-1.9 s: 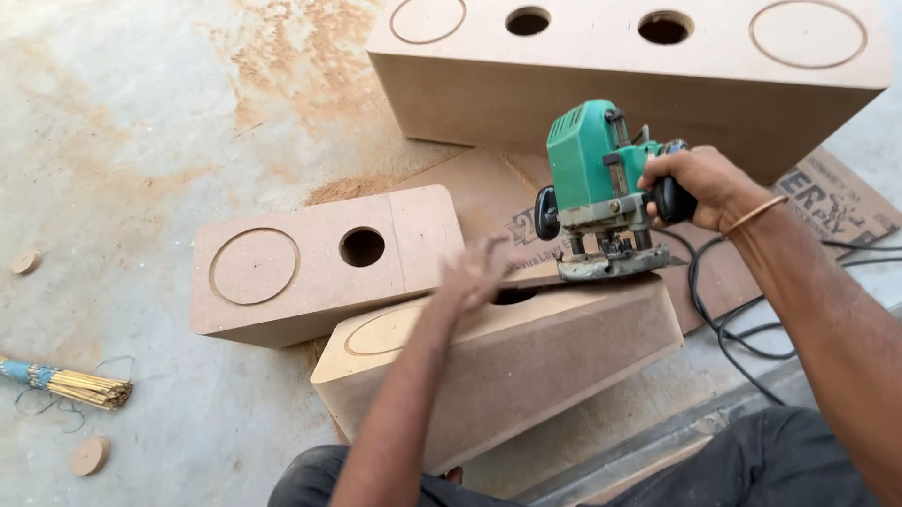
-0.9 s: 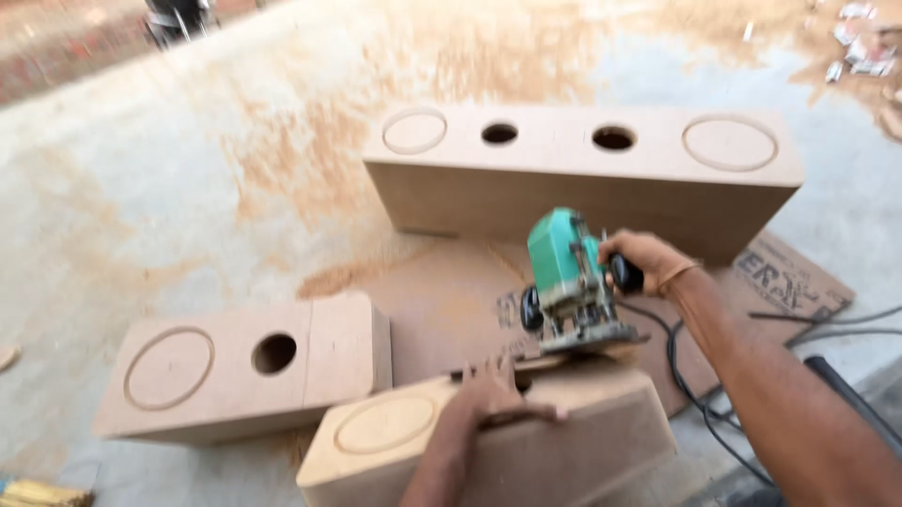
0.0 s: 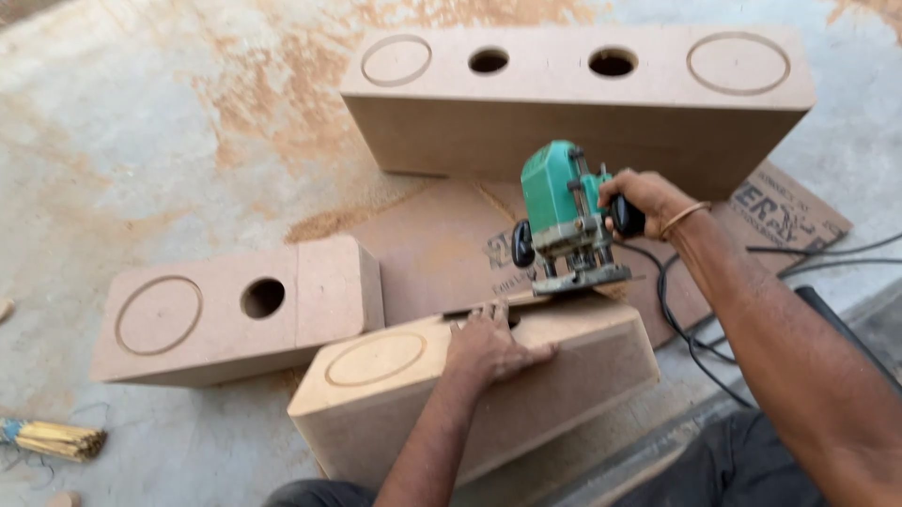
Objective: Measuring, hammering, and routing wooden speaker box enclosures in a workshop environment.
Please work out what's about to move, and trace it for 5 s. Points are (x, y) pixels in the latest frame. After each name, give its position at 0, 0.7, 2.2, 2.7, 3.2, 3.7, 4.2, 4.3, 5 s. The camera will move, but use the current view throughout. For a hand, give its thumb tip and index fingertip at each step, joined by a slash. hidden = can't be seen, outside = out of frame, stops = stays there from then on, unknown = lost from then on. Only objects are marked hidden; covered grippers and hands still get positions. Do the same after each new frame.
green plunge router with guide plate: (567, 218) (565, 199) (569, 203) (574, 199) (572, 201) (572, 202) (575, 208) (573, 209) (617, 278)
short MDF speaker box: (476, 383) (468, 367) (464, 360) (458, 363) (455, 364) (450, 363) (451, 369) (453, 373) (463, 375)
left hand: (557, 353)/(497, 300) (546, 323)/(500, 295) (548, 318)/(499, 286) (545, 316)/(497, 291) (545, 315)/(494, 290) (543, 316)/(497, 293) (548, 321)/(486, 289) (547, 328)/(487, 294) (574, 417)/(510, 383)
right hand: (600, 198)/(609, 197) (610, 194)/(621, 190) (598, 181)/(614, 187) (610, 192)/(618, 189) (608, 193)/(615, 189) (608, 195)/(616, 191) (611, 210)/(623, 209) (609, 214)/(619, 217) (655, 338)/(667, 337)

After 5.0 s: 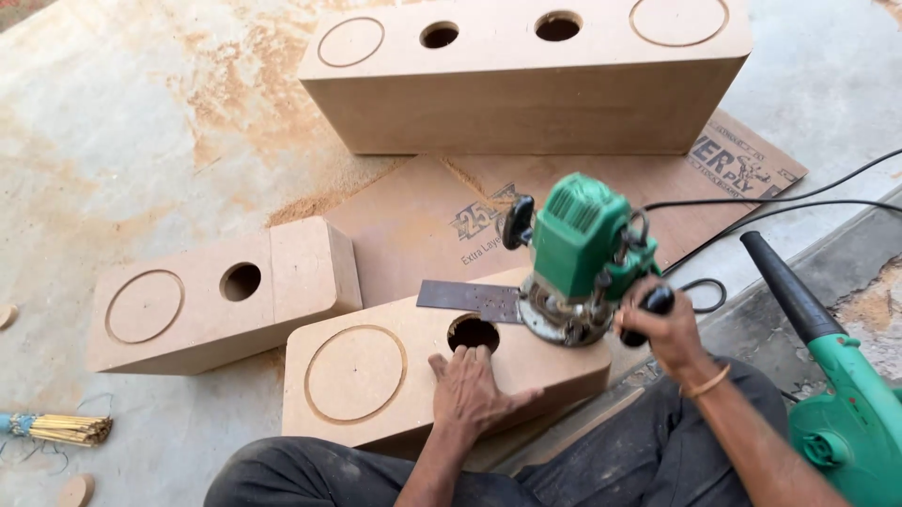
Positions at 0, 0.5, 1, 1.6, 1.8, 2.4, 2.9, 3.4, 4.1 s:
green plunge router with guide plate: (578, 256) (550, 273) (546, 257) (552, 246) (554, 244) (543, 260) (520, 256) (566, 260) (543, 247)
left hand: (544, 399)/(483, 370) (517, 390)/(464, 361) (490, 184)/(488, 193) (490, 192)/(491, 198) (489, 189)/(491, 196) (469, 199)/(475, 205) (450, 225)/(456, 236) (586, 270)/(599, 230) (587, 249)/(580, 236)
right hand: (619, 314)/(631, 311) (587, 335)/(598, 323) (624, 264)/(614, 273) (626, 254)/(614, 253) (624, 248)/(600, 257) (606, 285)/(599, 274) (593, 245)/(580, 235) (559, 304)/(602, 221) (568, 275)/(604, 208)

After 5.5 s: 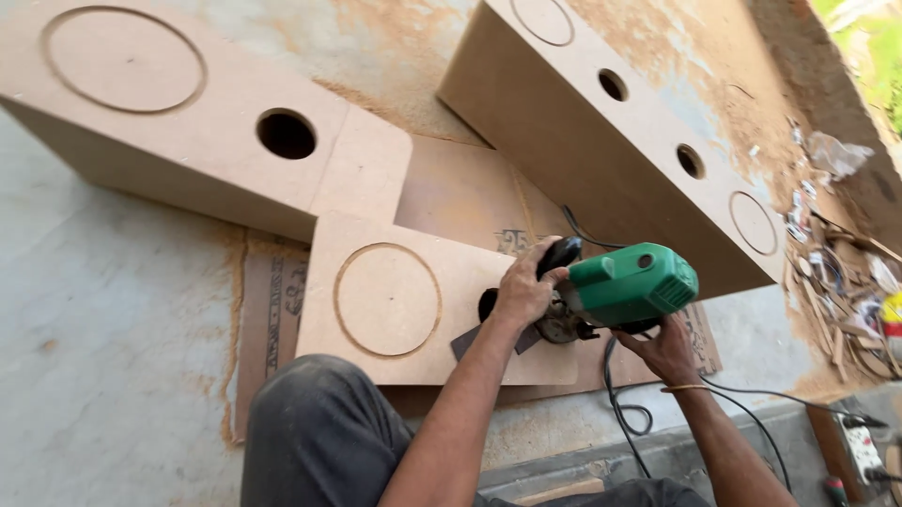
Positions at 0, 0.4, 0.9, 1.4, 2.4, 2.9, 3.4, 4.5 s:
green plunge router with guide plate: (617, 292) (620, 281) (614, 278) (613, 270) (622, 266) (627, 251) (617, 264) (631, 278)
left hand: (566, 269)/(553, 236) (567, 265)/(550, 233) (615, 321)/(572, 314) (575, 340)/(570, 317) (576, 337)/(577, 317) (577, 328)/(578, 305) (581, 339)/(576, 313) (585, 340)/(583, 320)
right hand: (614, 332)/(634, 307) (633, 317)/(646, 305) (633, 317)/(633, 305) (635, 308)/(639, 298) (657, 302)/(654, 296) (651, 287)/(646, 280) (651, 294)/(638, 302) (655, 313)/(650, 309)

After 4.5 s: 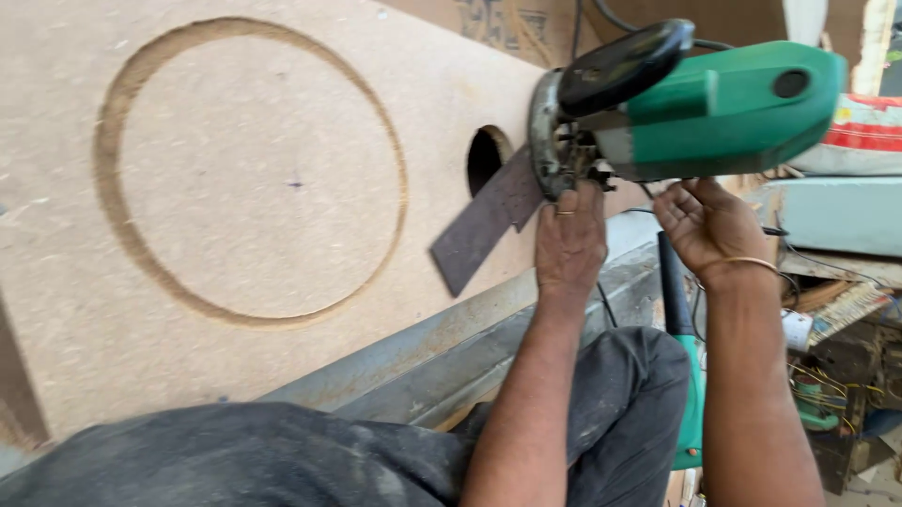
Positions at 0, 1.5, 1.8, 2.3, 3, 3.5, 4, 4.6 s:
green plunge router with guide plate: (684, 120) (630, 115) (659, 119) (685, 97) (710, 80) (691, 93) (659, 154) (665, 153)
short MDF speaker box: (423, 176) (356, 147) (381, 144) (395, 157) (427, 169) (418, 155) (410, 178) (396, 184)
left hand: (588, 217)/(590, 187) (484, 251)/(488, 165) (531, 264)/(502, 160) (575, 265)/(525, 156) (616, 226)/(537, 156) (589, 255)/(531, 174) (549, 299)/(522, 204) (660, 54)/(648, 38)
right hand: (697, 177)/(689, 170) (657, 173)/(655, 176) (676, 185)/(670, 191) (704, 159)/(695, 162) (723, 103)/(704, 117) (700, 143)/(686, 150) (666, 218)/(664, 225) (687, 218)/(705, 204)

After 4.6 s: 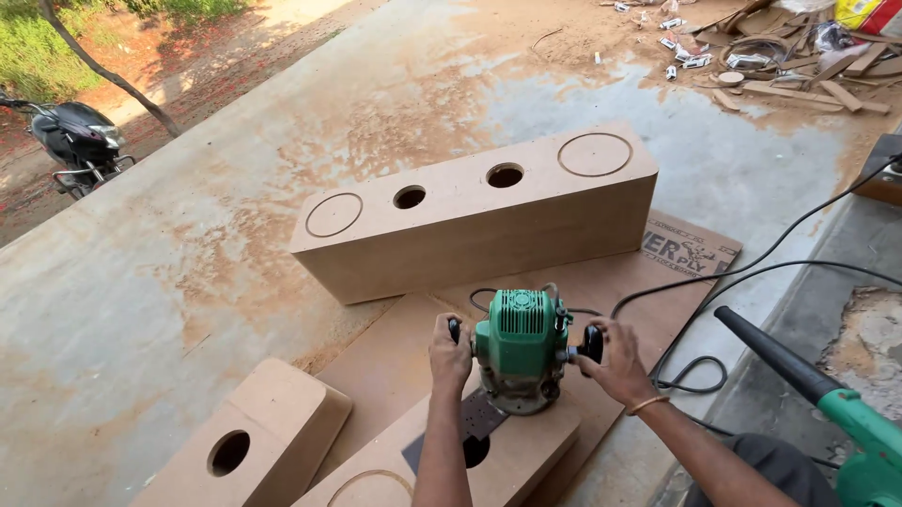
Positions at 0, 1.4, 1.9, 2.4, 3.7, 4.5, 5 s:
green plunge router with guide plate: (521, 345) (519, 341) (511, 338) (512, 338) (502, 341) (498, 341) (500, 353)
left hand: (468, 324)/(461, 322) (460, 330)/(455, 327) (456, 332)/(452, 327) (454, 331)/(453, 329) (446, 355)/(441, 355) stops
right hand: (572, 358)/(586, 331) (568, 305)/(564, 320) (558, 307)/(554, 317) (565, 308)/(560, 324) (541, 299)/(548, 316) (541, 304)/(549, 322) (540, 332)/(535, 331)

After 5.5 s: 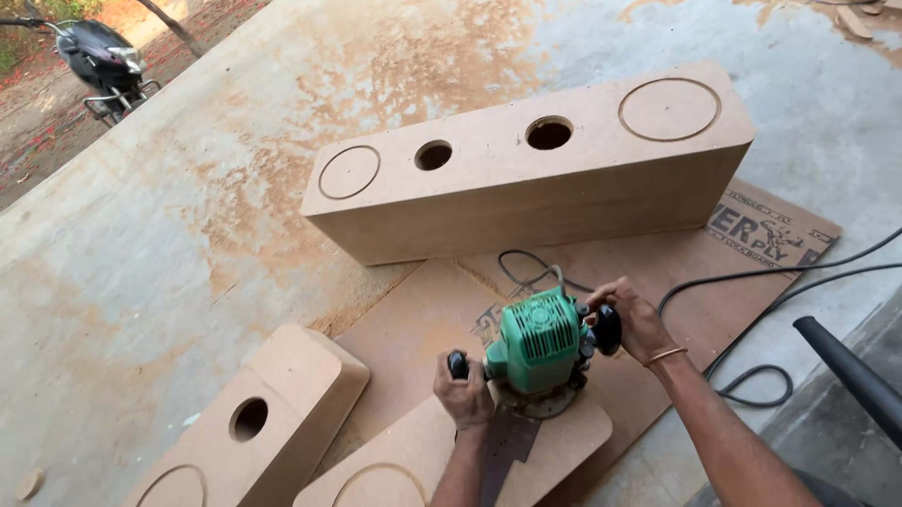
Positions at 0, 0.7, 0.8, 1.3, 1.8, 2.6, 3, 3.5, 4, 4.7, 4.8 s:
green plunge router with guide plate: (540, 352) (562, 379) (567, 385) (543, 362) (512, 367) (514, 398) (505, 390) (498, 387) (535, 427) (577, 408) (576, 403)
black power cord: (669, 293) (669, 293) (669, 293) (669, 293) (669, 293) (626, 311) (659, 398) (642, 405) (662, 327) stops
left hand: (470, 360)/(464, 360) (523, 320)/(516, 312) (539, 323)/(536, 318) (484, 350)/(471, 352) (498, 423)/(462, 424) (479, 459)/(459, 449) (472, 300)/(489, 302) (461, 323)/(468, 324) (466, 413)/(465, 398) (571, 468)/(517, 448) (582, 467)/(523, 452)
right hand: (626, 282)/(600, 302) (636, 415)/(616, 432) (635, 433)/(612, 445) (620, 320)/(620, 313) (524, 280)/(518, 256) (478, 311)/(479, 304) (667, 440)/(661, 409) (627, 436)/(633, 418) (672, 351)/(673, 359) (621, 350)/(607, 328) (611, 342)/(598, 321)

